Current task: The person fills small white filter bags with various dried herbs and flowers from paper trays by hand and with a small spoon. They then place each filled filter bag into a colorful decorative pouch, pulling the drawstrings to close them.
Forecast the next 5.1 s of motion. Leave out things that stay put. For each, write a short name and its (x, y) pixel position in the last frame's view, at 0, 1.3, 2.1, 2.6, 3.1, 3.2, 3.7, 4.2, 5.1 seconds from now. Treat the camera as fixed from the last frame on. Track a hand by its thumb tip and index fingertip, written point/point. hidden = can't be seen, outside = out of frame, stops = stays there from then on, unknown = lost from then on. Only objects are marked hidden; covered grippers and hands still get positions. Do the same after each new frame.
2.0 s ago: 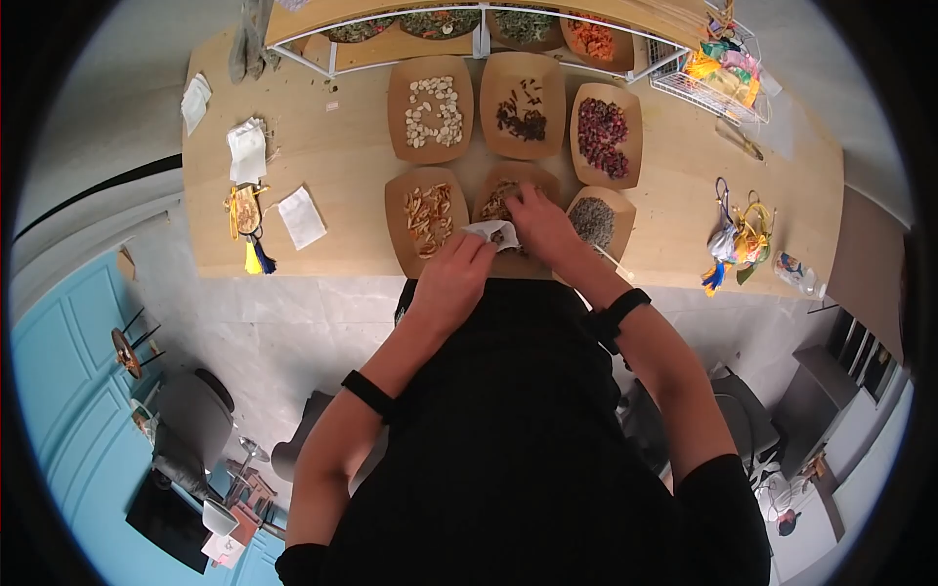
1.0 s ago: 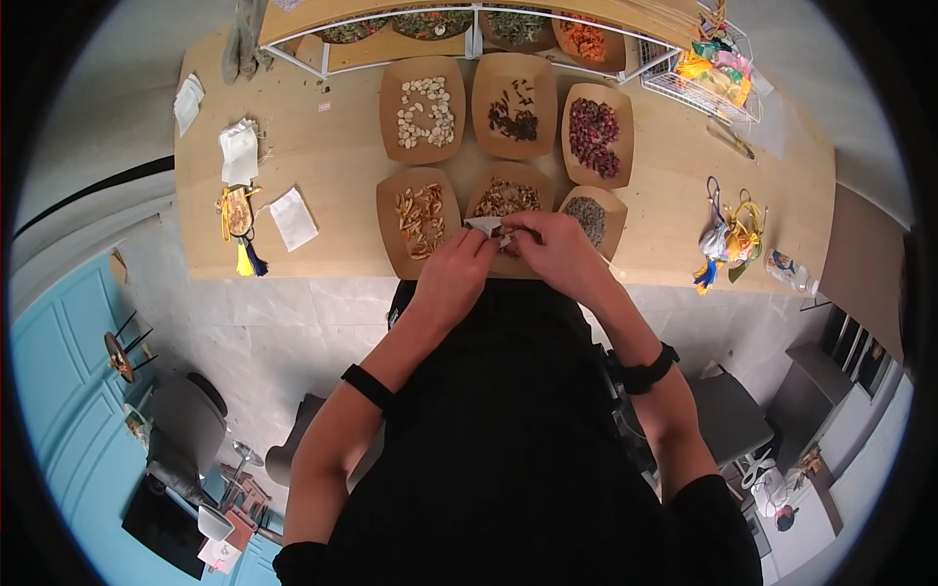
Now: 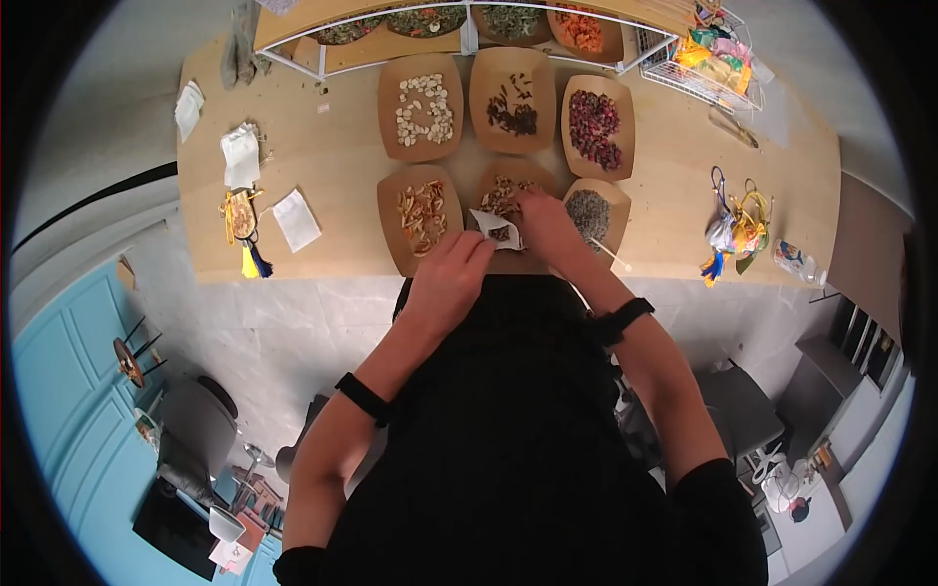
white filter bag: (497, 230) (486, 225) (496, 228) (493, 236) (504, 226) (500, 226) (499, 226) (508, 231) (486, 328)
left hand: (479, 262)/(490, 244) (489, 261)/(499, 245) (483, 261)/(493, 246) (476, 267)/(488, 249) (493, 254)/(503, 239) (494, 253)/(503, 239) (491, 259)/(500, 243) (495, 260)/(505, 244) (458, 316)/(488, 273)
right hand: (519, 218)/(519, 205) (513, 233)/(510, 231) (538, 213)/(528, 207) (524, 229)/(523, 214) (534, 218)/(530, 215) (526, 226)/(522, 221) (526, 216)/(515, 212) (538, 232)/(534, 214) (547, 363)/(556, 341)

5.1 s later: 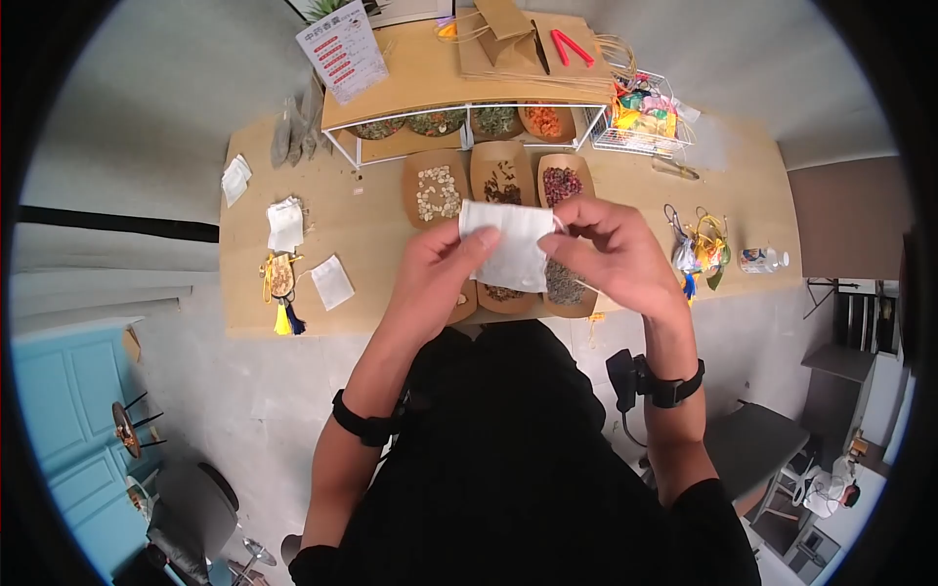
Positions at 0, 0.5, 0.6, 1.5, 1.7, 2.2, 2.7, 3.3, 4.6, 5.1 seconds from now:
white filter bag: (509, 245) (459, 258) (459, 263) (436, 333) (431, 346) (397, 362) (387, 367) (366, 356) (427, 323) (443, 325)
left hand: (493, 238)/(505, 226) (424, 246)/(445, 243) (425, 253)/(447, 250) (432, 314)/(446, 314) (434, 329)/(443, 329) (413, 343)/(421, 339) (399, 361)/(414, 344) (360, 358)/(373, 341) (258, 274)/(255, 267) (281, 280)/(276, 276)
right hand: (545, 250)/(547, 240) (517, 266)/(517, 266) (516, 270)/(516, 267) (474, 306)/(484, 333) (464, 311)/(474, 339) (459, 307)/(468, 332) (391, 345)/(402, 330) (368, 359)/(391, 364) (423, 319)/(439, 338) (441, 322)/(448, 333)

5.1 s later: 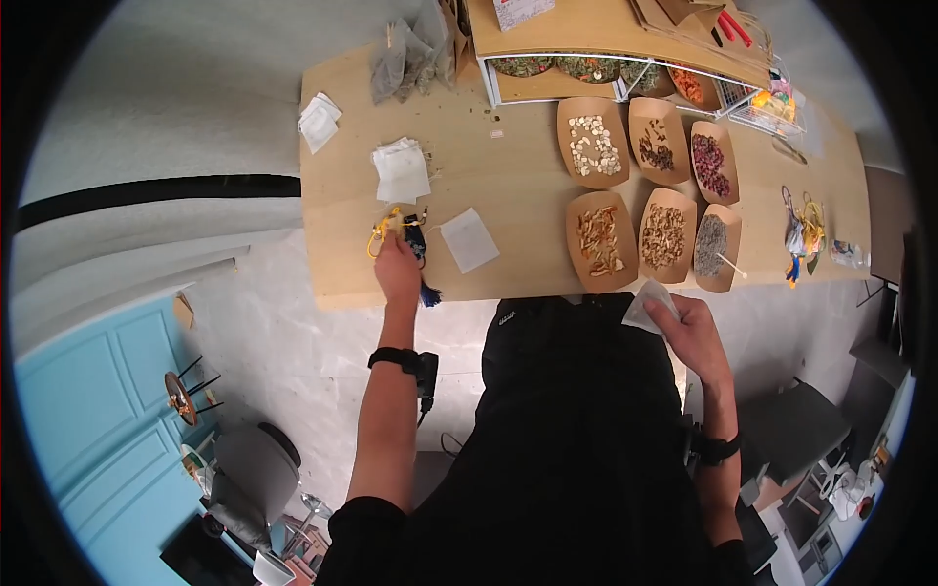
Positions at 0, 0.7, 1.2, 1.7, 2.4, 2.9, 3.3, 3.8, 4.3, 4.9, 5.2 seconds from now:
white filter bag: (648, 306) (701, 333) (784, 309) (778, 352) (757, 355) (750, 378) (755, 376) (760, 363) (753, 368) (755, 321) (755, 303)
yellow drawstring pouch with tassel: (390, 229) (683, 328) (739, 344) (721, 367) (718, 381) (725, 390) (729, 387) (717, 371) (708, 381) (724, 337) (748, 325)
left hand: (401, 239)/(392, 233) (664, 352)/(659, 323) (737, 377)/(730, 329) (712, 417)/(711, 392) (709, 417)/(695, 399) (710, 370)/(703, 368) (721, 356)/(711, 358) (713, 398)/(697, 372) (704, 421)/(707, 378) (709, 373)/(711, 284) (707, 318)/(742, 268)
right hand: (651, 305)/(647, 314) (702, 333)/(694, 341) (789, 321)/(788, 325) (785, 366)/(793, 361) (765, 373)/(765, 369) (757, 384)/(748, 382) (758, 383)/(748, 379) (760, 376)/(758, 367) (757, 378)/(754, 371) (746, 334)/(744, 335) (749, 322)/(747, 323)

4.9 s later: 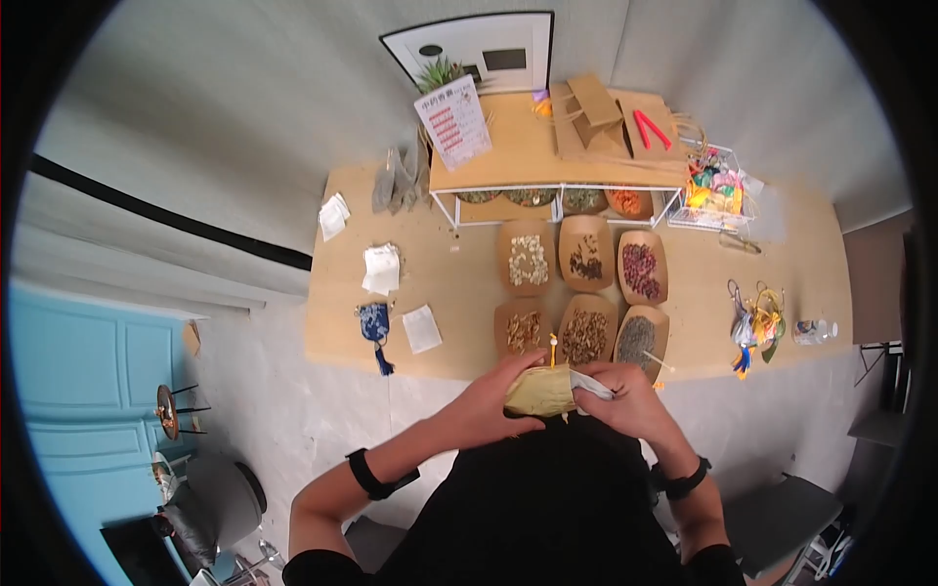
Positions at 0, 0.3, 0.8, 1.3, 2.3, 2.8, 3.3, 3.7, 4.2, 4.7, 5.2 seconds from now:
white filter bag: (589, 385) (604, 375) (617, 377) (617, 395) (613, 432) (604, 430) (594, 428) (586, 424) (580, 400) hidden hidden
yellow drawstring pouch with tassel: (539, 391) (573, 384) (598, 381) (593, 399) (581, 439) (575, 435) (569, 436) (572, 426) (570, 400) (577, 409) (577, 399)
left hand: (541, 425)/(542, 354) (549, 384)/(569, 342) (575, 394)/(592, 360) (575, 419)/(572, 424) (584, 418)/(584, 420) (584, 410)/(580, 416) (575, 404)/(572, 411) (573, 400)/(577, 409) (558, 370)/(566, 380) (571, 373)/(581, 377) (568, 388)/(578, 385)
right hand: (576, 394)/(580, 398) (595, 389)/(598, 392) (602, 386)/(608, 391) (605, 411)/(608, 388) (609, 441)/(619, 439) (593, 441)/(597, 440) (593, 438)/(593, 421) (592, 434)/(591, 425) (605, 442)/(606, 406) (574, 453)/(575, 414) (595, 420)/(595, 404)

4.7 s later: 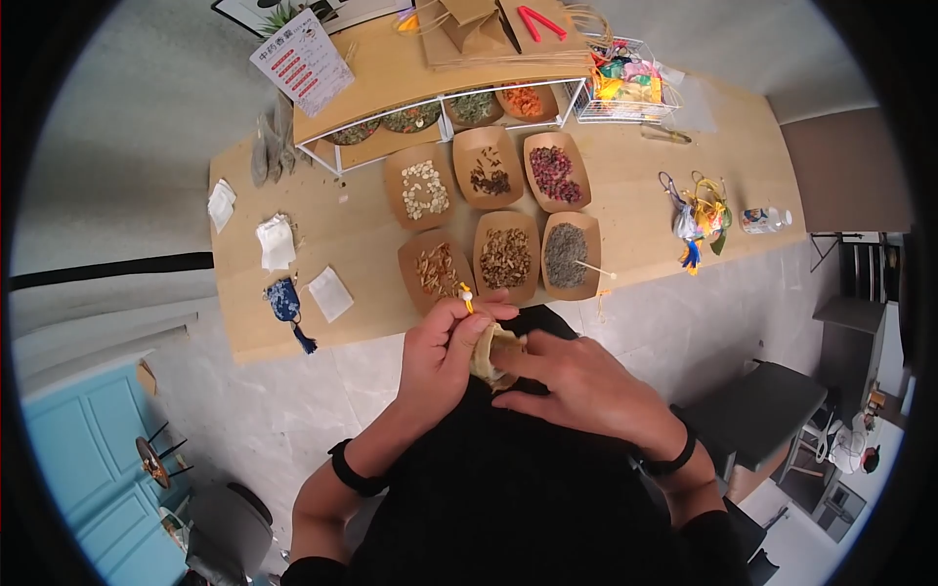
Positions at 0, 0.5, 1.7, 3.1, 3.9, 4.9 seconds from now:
yellow drawstring pouch with tassel: (494, 356) (491, 343) (484, 334) (468, 295) (384, 320) (595, 280)
left hand: (473, 313)/(490, 314) (477, 332)/(490, 324) (465, 328)/(477, 321) (418, 257)/(435, 251) (327, 270)/(358, 277) (555, 207)/(567, 221)
right hand: (506, 410)/(493, 362) (521, 365)/(515, 345) (512, 349)/(512, 336) (499, 306)/(513, 289) (458, 311)/(482, 343) (605, 290)/(607, 256)

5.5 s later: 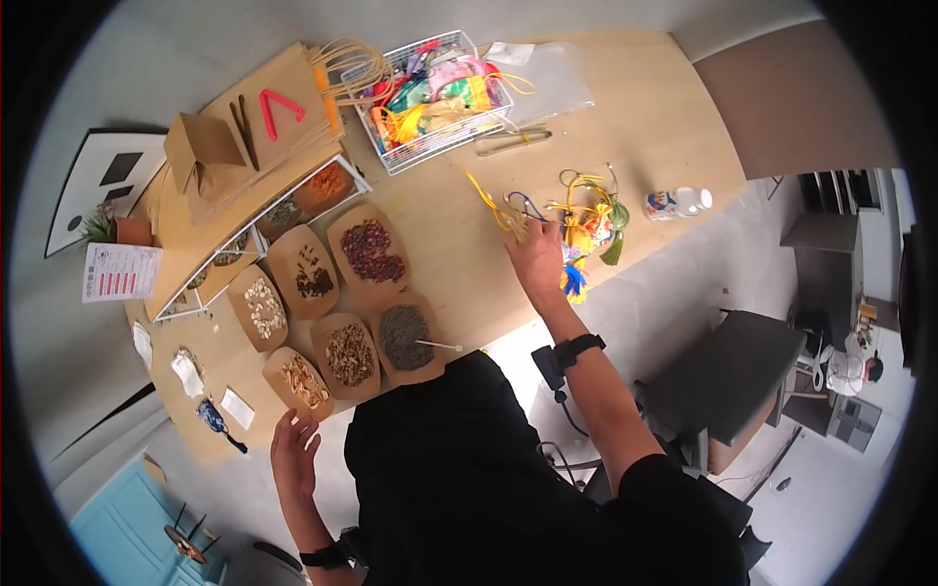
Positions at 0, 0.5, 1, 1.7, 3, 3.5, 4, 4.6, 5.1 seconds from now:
yellow drawstring pouch with tassel: (514, 229) (525, 249) stops
white filter bag: (237, 409) (237, 409) (237, 409) (242, 425) (371, 422) (372, 387) (373, 401) (379, 401) (382, 429)
left hand: (285, 419)/(294, 408) (288, 452)/(296, 441) (255, 441)/(263, 445) (237, 439)/(235, 436) (339, 418)/(325, 411) (364, 405)/(356, 404) (373, 423)/(366, 419) (362, 410)/(353, 401) (404, 472)/(390, 396)
right hand: (511, 235)/(528, 226) (518, 252)/(532, 240) (489, 336)/(498, 325) (378, 427)/(382, 416) (377, 415)/(381, 418) (398, 403)/(399, 395) (402, 437)/(387, 427) (405, 415)/(407, 413) (396, 443)/(384, 436)

